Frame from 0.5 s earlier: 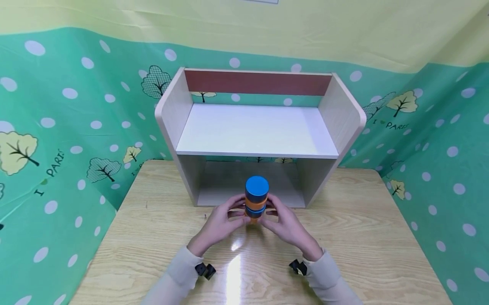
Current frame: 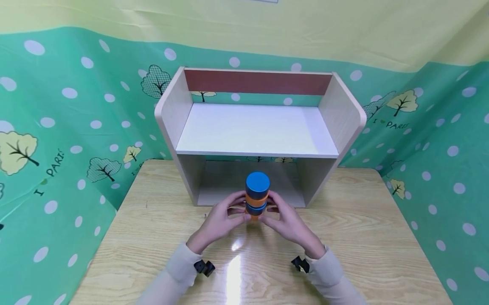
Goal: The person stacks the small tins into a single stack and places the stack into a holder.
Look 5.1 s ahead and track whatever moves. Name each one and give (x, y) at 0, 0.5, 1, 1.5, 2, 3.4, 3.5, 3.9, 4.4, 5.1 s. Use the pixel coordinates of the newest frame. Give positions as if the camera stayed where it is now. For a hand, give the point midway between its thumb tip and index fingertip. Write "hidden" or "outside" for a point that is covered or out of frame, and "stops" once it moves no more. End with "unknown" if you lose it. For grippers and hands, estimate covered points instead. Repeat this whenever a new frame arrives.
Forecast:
stack of blue and orange tins: (257, 197) (259, 191) (259, 187) (261, 182) (263, 178) (264, 159) (264, 157) (266, 146) (267, 130) (268, 119)
left hand: (247, 205) (248, 201) (248, 198) (248, 194) (249, 190) (249, 171) (250, 169) (251, 159) (252, 143) (255, 130)
right hand: (257, 206) (259, 201) (260, 198) (262, 194) (264, 190) (266, 173) (266, 171) (268, 161) (268, 146) (269, 133)

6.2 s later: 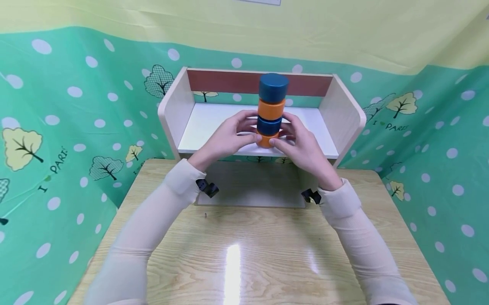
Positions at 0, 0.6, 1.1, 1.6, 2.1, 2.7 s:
stack of blue and orange tins: (270, 112) (267, 107) (265, 104) (265, 102) (262, 99) (260, 97)
left hand: (259, 123) (256, 118) (254, 117) (254, 116) (251, 115) (248, 113)
right hand: (272, 126) (268, 120) stops

